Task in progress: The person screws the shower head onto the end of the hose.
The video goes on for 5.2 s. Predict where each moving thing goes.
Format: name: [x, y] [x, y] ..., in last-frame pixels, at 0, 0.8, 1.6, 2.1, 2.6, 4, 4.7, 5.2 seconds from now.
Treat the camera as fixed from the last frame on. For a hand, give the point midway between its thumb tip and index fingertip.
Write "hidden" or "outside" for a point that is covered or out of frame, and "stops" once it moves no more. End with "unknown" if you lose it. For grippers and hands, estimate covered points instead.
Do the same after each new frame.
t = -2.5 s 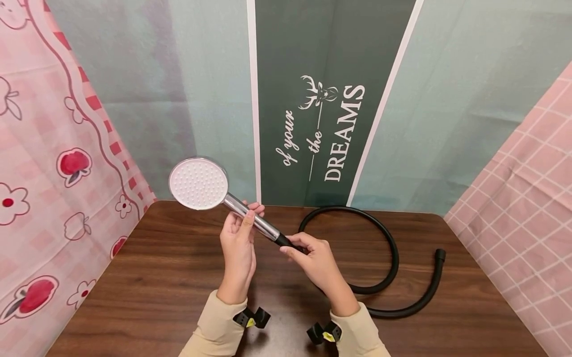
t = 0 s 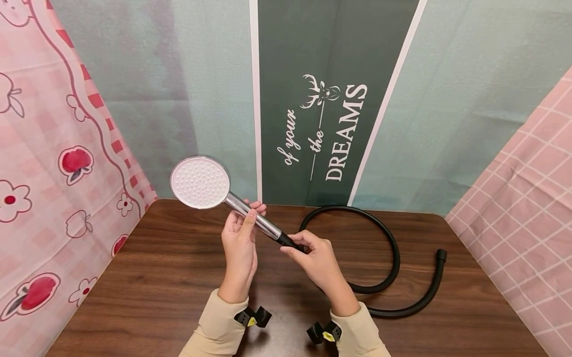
chrome shower head with white face: [218, 193] [219, 193] [221, 185] [224, 187] [227, 192] [232, 213] [234, 219] [234, 221]
left hand: [256, 206] [256, 207] [256, 199] [256, 199] [255, 203] [255, 221] stops
right hand: [289, 248] [289, 248] [285, 236] [283, 235] [281, 237] [276, 250] stops

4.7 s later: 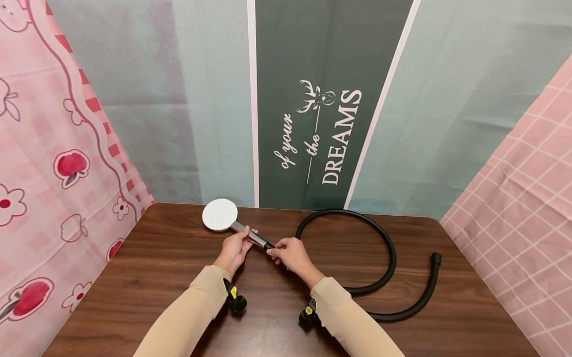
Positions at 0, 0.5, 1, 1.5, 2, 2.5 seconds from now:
left hand: [253, 229] [252, 228] [251, 231] [252, 239] [244, 245] [219, 231]

